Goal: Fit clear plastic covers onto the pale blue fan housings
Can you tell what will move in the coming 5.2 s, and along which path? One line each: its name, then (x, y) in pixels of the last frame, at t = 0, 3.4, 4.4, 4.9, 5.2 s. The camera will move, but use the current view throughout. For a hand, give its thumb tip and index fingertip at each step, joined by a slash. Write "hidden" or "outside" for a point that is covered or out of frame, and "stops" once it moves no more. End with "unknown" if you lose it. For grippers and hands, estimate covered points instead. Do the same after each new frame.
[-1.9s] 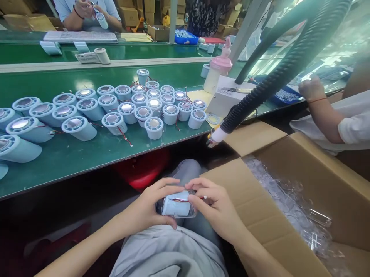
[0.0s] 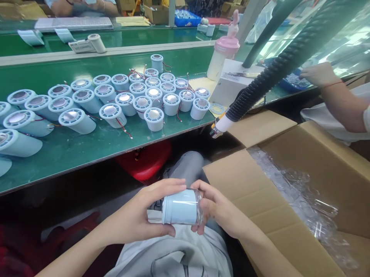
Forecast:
pale blue fan housing: (154, 119) (158, 147) (188, 190) (189, 194) (191, 201)
clear plastic cover: hidden (248, 174) (199, 191) (201, 197) (202, 202)
left hand: (173, 234)/(185, 188) (149, 142)/(159, 139) (192, 208)/(196, 179) (190, 202)/(193, 174) (187, 219)/(195, 179)
right hand: (197, 199)/(189, 194) (244, 181)/(237, 173) (201, 187)/(207, 200) (203, 213)/(200, 191) (206, 223)/(202, 190)

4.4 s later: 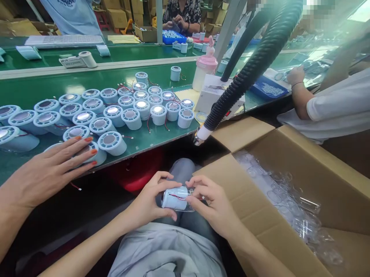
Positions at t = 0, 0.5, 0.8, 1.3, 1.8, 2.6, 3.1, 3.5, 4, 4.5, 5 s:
pale blue fan housing: (175, 199) (176, 203) (177, 209) (179, 215) (179, 216) (174, 212) (179, 182) (187, 152) (186, 150) (183, 160) (181, 181)
clear plastic cover: (185, 199) (187, 204) (187, 210) (189, 216) (189, 217) (186, 213) (190, 185) (197, 157) (195, 154) (191, 162) (193, 183)
left hand: (179, 217)/(183, 187) (175, 211)/(180, 182) (173, 229)/(180, 187) (173, 243)/(182, 194) (173, 242)/(184, 196) (169, 232)/(177, 192) (173, 201)/(182, 168) (181, 162)/(190, 140) (178, 160)/(188, 137) (173, 168)/(184, 149) (168, 194)/(183, 166)
right hand: (187, 195)/(193, 207) (190, 221)/(186, 199) (191, 231)/(187, 198) (196, 223)/(189, 198) (195, 199)/(189, 204) (193, 197)/(189, 196) (191, 199)/(192, 176) (196, 164)/(198, 149) (194, 163)/(197, 146) (194, 153)/(188, 145) (209, 170)/(195, 159)

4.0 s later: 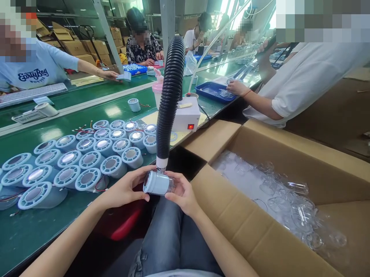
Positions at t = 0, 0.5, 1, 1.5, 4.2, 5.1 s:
pale blue fan housing: (156, 183) (152, 198) (140, 237) (139, 252) hidden hidden
clear plastic cover: (166, 185) (161, 198) (154, 233) (150, 249) hidden hidden
pale blue fan housing: (91, 181) (91, 181) (91, 181) (91, 181) (73, 247) (140, 246)
clear plastic cover: hidden hidden hidden hidden (177, 238) (163, 218)
left hand: (150, 198)/(157, 168) (146, 209)/(152, 184) (136, 253)/(136, 219) outside/(137, 219) (55, 234)/(78, 222) (149, 227)/(155, 233)
right hand: (165, 197)/(167, 174) (161, 187)/(153, 180) (169, 210)/(151, 203) (161, 266)/(143, 243) (179, 260)/(164, 226) (162, 234)/(151, 219)

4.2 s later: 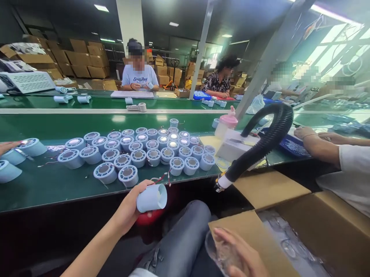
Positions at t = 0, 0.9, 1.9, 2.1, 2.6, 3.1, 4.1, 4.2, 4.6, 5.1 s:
pale blue fan housing: (151, 199) (185, 232) (205, 225) (203, 226) (206, 233) (207, 234) (207, 237) (207, 236) (206, 229) (211, 195)
clear plastic cover: (223, 250) (203, 225) (213, 231) (213, 233) (215, 240) (215, 241) (216, 245) (216, 244) (215, 236) (216, 202)
left hand: (149, 183)/(155, 184) (194, 223)/(195, 233) (202, 245)/(208, 214) (202, 241)/(207, 212) (200, 258)/(211, 217) (198, 262)/(210, 220) (198, 258)/(215, 219) (198, 256)/(215, 219) (198, 241)/(213, 207) (209, 201)/(220, 184)
right hand: (223, 270)/(211, 233) (199, 238)/(193, 219) (217, 233)/(216, 229) (212, 252)/(209, 226) (217, 256)/(215, 229) (221, 234)/(214, 228) (215, 225)/(211, 262) (216, 225)/(213, 262) (213, 215)/(204, 232) (217, 194)/(204, 198)

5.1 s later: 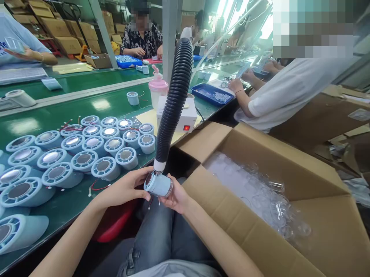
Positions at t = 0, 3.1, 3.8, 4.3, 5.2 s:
pale blue fan housing: (26, 192) (70, 271) (142, 235) (144, 238) (148, 245)
clear plastic cover: hidden (156, 239) (159, 230) (160, 233) (164, 239)
left hand: (152, 198)/(162, 169) (84, 233)/(106, 231) (156, 258)/(156, 213) (151, 253)/(154, 208) (152, 274)/(156, 216)
right hand: (168, 174)/(155, 189) (161, 243)/(141, 228) (159, 221)/(165, 235) (167, 251)/(159, 229) (167, 234)/(166, 220)

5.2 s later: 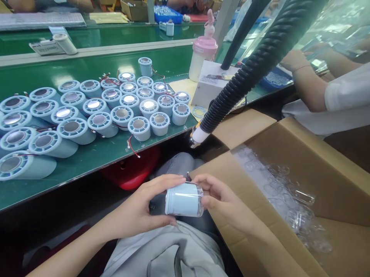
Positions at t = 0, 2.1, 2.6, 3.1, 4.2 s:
pale blue fan housing: (182, 200) outside outside outside hidden
clear plastic cover: (193, 201) outside outside outside hidden
pale blue fan housing: (26, 167) (26, 167) (26, 167) (56, 224) (158, 200)
clear plastic cover: hidden hidden hidden (124, 223) (168, 200)
left hand: (175, 223)/(185, 180) outside (21, 184)/outside (19, 224)/(68, 201) (160, 220)/(166, 182)

